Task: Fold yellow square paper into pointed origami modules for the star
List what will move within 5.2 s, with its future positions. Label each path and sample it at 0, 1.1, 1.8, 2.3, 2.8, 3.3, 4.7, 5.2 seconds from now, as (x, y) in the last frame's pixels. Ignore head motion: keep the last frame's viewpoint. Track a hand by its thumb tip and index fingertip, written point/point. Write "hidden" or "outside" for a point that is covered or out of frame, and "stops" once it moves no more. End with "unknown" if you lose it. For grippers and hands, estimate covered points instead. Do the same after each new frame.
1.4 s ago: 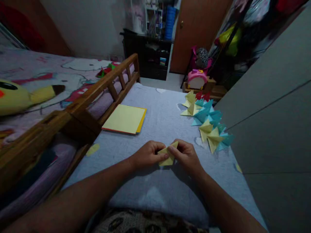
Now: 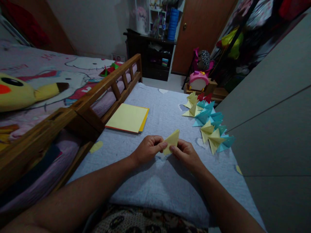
folded yellow origami paper: (172, 142) (170, 145) (173, 140) (173, 141) (172, 143) (173, 143) (166, 143) (165, 145)
left hand: (168, 144)/(162, 151) (164, 146)/(170, 141) (169, 146)/(167, 141) (170, 151)/(169, 140) (169, 151)/(168, 140) (170, 152)/(167, 135) (160, 144)/(167, 139) (162, 148)/(165, 146)
right hand: (169, 147)/(166, 147) (178, 144)/(174, 144) (178, 146)/(177, 141) (174, 147)/(179, 141) (176, 147)/(175, 141) (174, 148)/(172, 139) (173, 145)/(168, 141) (170, 148)/(164, 143)

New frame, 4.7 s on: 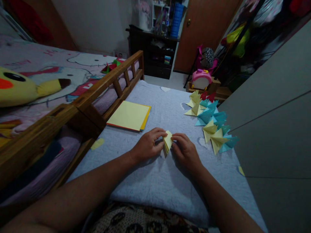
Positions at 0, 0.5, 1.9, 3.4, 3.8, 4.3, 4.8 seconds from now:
left hand: (162, 143)/(169, 138) (163, 147)/(166, 145) (161, 136)/(163, 128) (158, 144)/(159, 146) (160, 143)/(160, 145) (162, 145)/(166, 146) (164, 146)/(170, 142)
right hand: (174, 145)/(170, 140) (172, 147)/(166, 142) (170, 149)/(165, 139) (177, 141)/(174, 140) (172, 142)/(170, 141) (163, 159)/(164, 137) (179, 147)/(170, 140)

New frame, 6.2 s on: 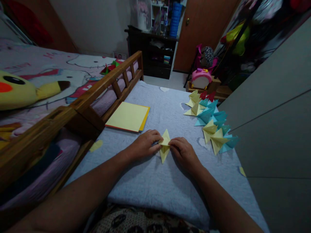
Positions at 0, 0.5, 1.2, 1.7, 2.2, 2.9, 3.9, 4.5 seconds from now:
left hand: (161, 146)/(163, 144) (160, 141)/(163, 137) (161, 144)/(161, 146) (161, 148)/(162, 148) (161, 150)/(164, 147) (156, 147)/(157, 150) (163, 142)/(160, 141) (165, 140)/(162, 139)
right hand: (171, 146)/(167, 146) (173, 144)/(173, 144) (172, 143)/(171, 145) (170, 148)/(166, 148) (170, 149)/(164, 147) (174, 149)/(170, 151) (175, 143)/(171, 146) (174, 143)/(173, 142)

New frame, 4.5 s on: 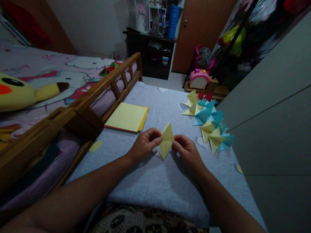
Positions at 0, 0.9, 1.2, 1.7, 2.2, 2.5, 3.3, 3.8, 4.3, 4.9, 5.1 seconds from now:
folded yellow origami paper: (167, 140) (167, 140) (166, 141) (167, 141) (171, 142) (167, 141) (165, 142) (166, 145) (166, 144) (166, 149) (165, 148)
left hand: (163, 139)/(161, 139) (165, 142)/(162, 131) (167, 147)/(164, 126) (168, 150)/(170, 140) (166, 150)/(172, 138) (167, 144)/(167, 144) (167, 140)/(166, 142) (169, 143)/(168, 143) (169, 144)/(167, 143) (169, 148)/(169, 148) (170, 146)/(169, 148)
right hand: (172, 142)/(171, 141) (174, 143)/(175, 144) (173, 144)/(175, 145) (172, 144)/(174, 143) (173, 145)/(175, 139) (171, 145)/(173, 146) (171, 147)/(169, 147) (169, 149)/(170, 149) (170, 150)/(169, 149) stops

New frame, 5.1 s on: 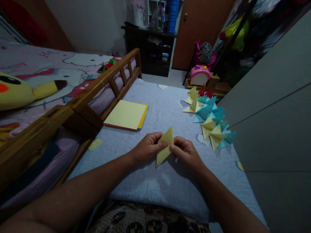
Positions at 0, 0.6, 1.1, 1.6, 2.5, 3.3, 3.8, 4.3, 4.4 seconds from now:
folded yellow origami paper: (165, 146) (164, 146) (164, 146) (167, 145) (171, 141) (173, 143) stops
left hand: (170, 144)/(169, 145) (167, 144)/(170, 145) (167, 145)/(170, 145) (171, 145)/(170, 143) (169, 143)/(167, 137) (168, 142)/(162, 139) stops
right hand: (169, 146)/(170, 149) (170, 150)/(169, 149) (170, 151)/(169, 149) (169, 148)/(170, 151) (173, 145)/(174, 147) (175, 146)/(174, 148) stops

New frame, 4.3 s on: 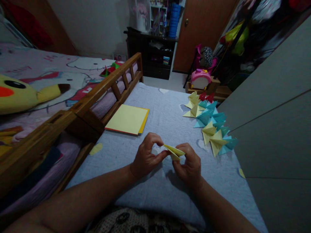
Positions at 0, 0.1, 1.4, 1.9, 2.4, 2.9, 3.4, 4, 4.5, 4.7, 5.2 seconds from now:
folded yellow origami paper: (174, 152) (175, 152) (174, 150) (172, 149) (170, 147) (170, 148) (169, 154) (169, 163) (170, 159) (168, 160) (167, 145)
left hand: (168, 149)/(163, 146) (168, 149)/(163, 146) (169, 150)/(167, 151) (176, 164)/(173, 147) (177, 164)/(172, 149) (171, 150)/(173, 150) (173, 155)/(173, 153) (176, 162)/(173, 164) (176, 154)/(172, 159) (175, 154)/(168, 159) (171, 144)/(169, 142)
right hand: (176, 155)/(175, 156) (176, 155)/(175, 156) (176, 153)/(175, 154) (176, 150)/(172, 151) (172, 150)/(172, 151) (171, 149)/(175, 143) (173, 147)/(174, 150) (179, 141)/(182, 149) (173, 146)/(175, 151) (176, 143)/(177, 150) (169, 146)/(168, 147)

